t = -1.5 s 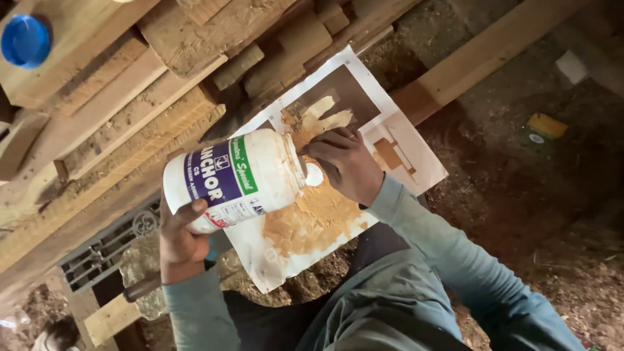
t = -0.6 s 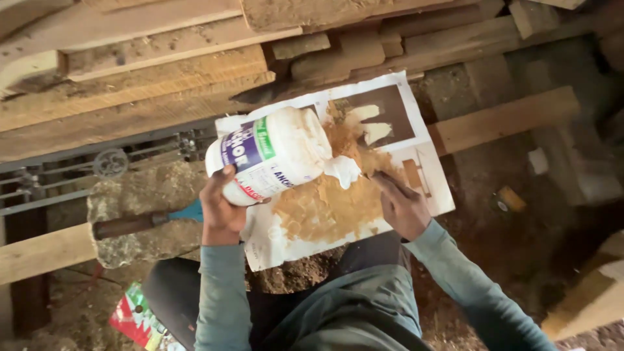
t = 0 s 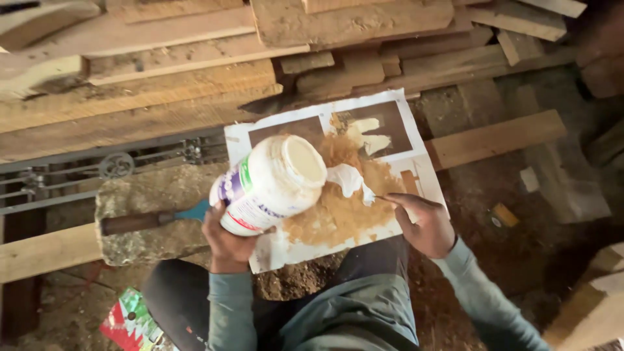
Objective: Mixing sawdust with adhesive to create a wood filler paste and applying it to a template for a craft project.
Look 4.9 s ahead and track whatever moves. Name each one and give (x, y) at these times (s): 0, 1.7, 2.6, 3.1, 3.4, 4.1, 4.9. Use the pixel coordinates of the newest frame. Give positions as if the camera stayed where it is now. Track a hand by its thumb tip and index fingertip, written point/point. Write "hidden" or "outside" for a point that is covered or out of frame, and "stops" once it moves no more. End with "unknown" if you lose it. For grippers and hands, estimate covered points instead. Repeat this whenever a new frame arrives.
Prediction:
white adhesive jar: (268, 184) outside hidden hidden hidden hidden hidden
small flat scraper: (380, 197) hidden (370, 177) (367, 186) (328, 184) (319, 179) (335, 161)
printed paper sheet with sawdust paste: (335, 179) (335, 179) (335, 179) (352, 171) (347, 157) (344, 163) (355, 162)
left hand: (217, 204)/(238, 174) outside unknown

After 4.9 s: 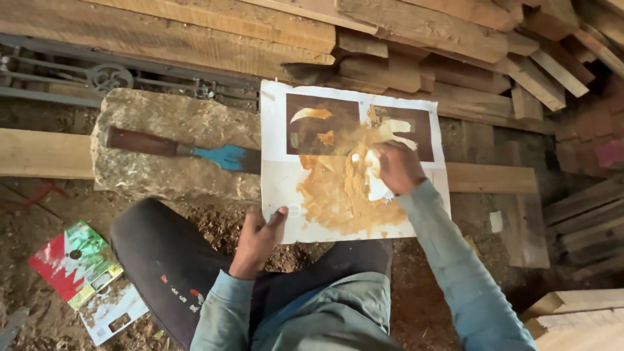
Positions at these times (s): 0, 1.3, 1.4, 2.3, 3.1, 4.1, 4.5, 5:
small flat scraper: (374, 152) (394, 164) (408, 168) (389, 181) (384, 171) (391, 167) (406, 186) (410, 195)
right hand: (383, 156)/(375, 145) (398, 165)/(398, 163) (408, 170)/(406, 166) (404, 190)/(393, 179) (397, 182)/(382, 174) (408, 176)/(391, 167) (403, 188)/(406, 184) (413, 196)/(415, 181)

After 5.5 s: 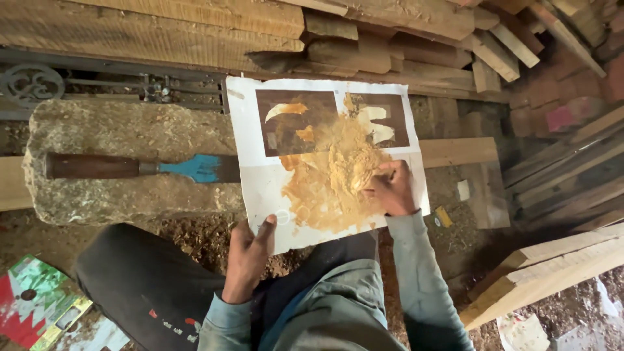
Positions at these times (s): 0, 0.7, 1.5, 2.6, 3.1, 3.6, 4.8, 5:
small flat scraper: (374, 178) (365, 192) (360, 177) (372, 160) (384, 157) (375, 150) (378, 179) (379, 170)
right hand: (374, 179)/(383, 168) (384, 194)/(369, 187) (383, 185)/(363, 170) (388, 163)/(373, 153) (385, 159)/(383, 149) (376, 151)/(374, 144) (367, 174)/(371, 180) (382, 171)/(379, 164)

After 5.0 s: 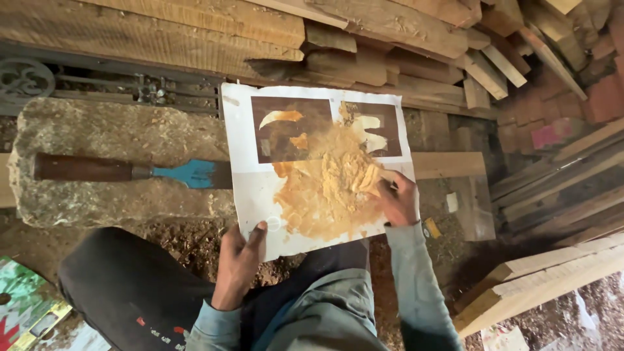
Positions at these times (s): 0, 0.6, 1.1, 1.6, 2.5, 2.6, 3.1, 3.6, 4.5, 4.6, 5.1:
small flat scraper: (374, 180) (372, 212) (368, 191) (373, 185) (357, 172) (357, 169) (355, 161) (367, 188) (369, 180) (367, 186) (355, 193)
right hand: (377, 181)/(374, 174) (386, 226)/(372, 205) (367, 197)/(366, 193) (379, 193)/(372, 180) (378, 187)/(357, 172) (374, 181)/(355, 167) (371, 166)/(352, 157) (384, 208)/(367, 185) (370, 183)/(371, 180) (371, 182)/(372, 182) (376, 198)/(359, 192)

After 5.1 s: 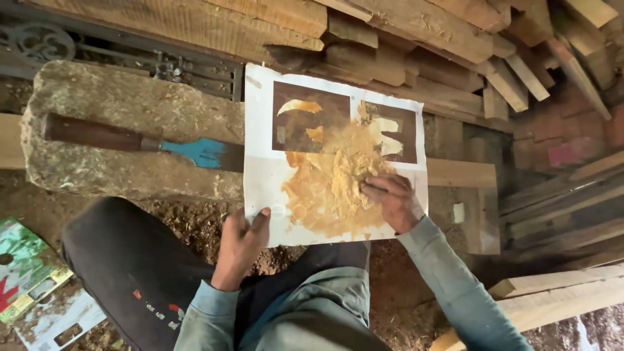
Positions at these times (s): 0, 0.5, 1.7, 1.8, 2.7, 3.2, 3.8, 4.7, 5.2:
small flat scraper: (363, 186) (358, 169) (368, 161) (364, 162) (374, 176) (375, 207) (396, 183) (370, 207) (404, 203)
printed paper sheet with sawdust paste: (334, 161) (334, 163) (331, 162) (331, 161) (333, 162) (333, 162) (354, 156) (340, 150) (346, 158)
left hand: (267, 210)/(269, 220) (264, 213)/(264, 214) (262, 212)/(267, 214) (262, 211)/(265, 218) (264, 214)/(265, 222) (262, 204)/(263, 204) (256, 139)/(236, 125) (237, 138)/(222, 128) (219, 157)/(216, 147)
right hand: (384, 193)/(367, 186) (374, 176)/(360, 167) (381, 176)/(373, 155) (374, 184)/(367, 159) (387, 182)/(381, 175) (396, 225)/(379, 205) (398, 193)/(394, 185) (375, 240)/(374, 225) (415, 209)/(411, 202)

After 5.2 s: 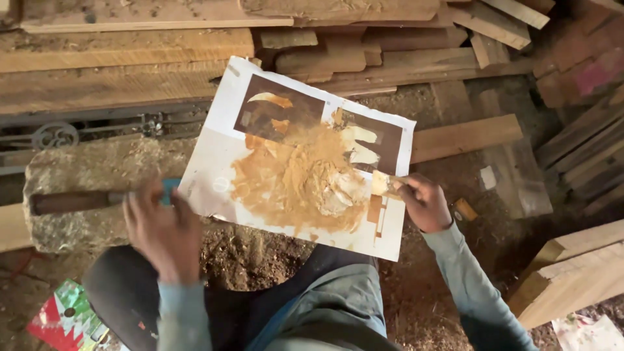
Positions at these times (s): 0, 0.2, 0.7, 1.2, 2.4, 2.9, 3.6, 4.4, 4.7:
small flat scraper: (386, 184) (372, 184) (377, 184) (401, 201) (346, 150) (348, 164) (343, 159) (358, 130) (351, 147)
printed paper sheet with sawdust paste: (300, 161) (300, 161) (294, 164) (336, 199) (336, 158) (336, 153) (337, 154) stops
left hand: (173, 194)/(165, 186) (249, 248)/(245, 237) (288, 234)/(289, 226) (287, 241)/(290, 235) (316, 222)/(320, 227) (327, 222)/(330, 236) (327, 223)/(330, 231) stops
right hand: (397, 189)/(394, 182) (390, 183)/(384, 180) (382, 173)/(378, 177) (420, 197)/(409, 193) (363, 155)/(355, 144) (361, 166)/(347, 159) (361, 161)/(339, 155) (368, 132)/(354, 124) (364, 149)/(352, 139)

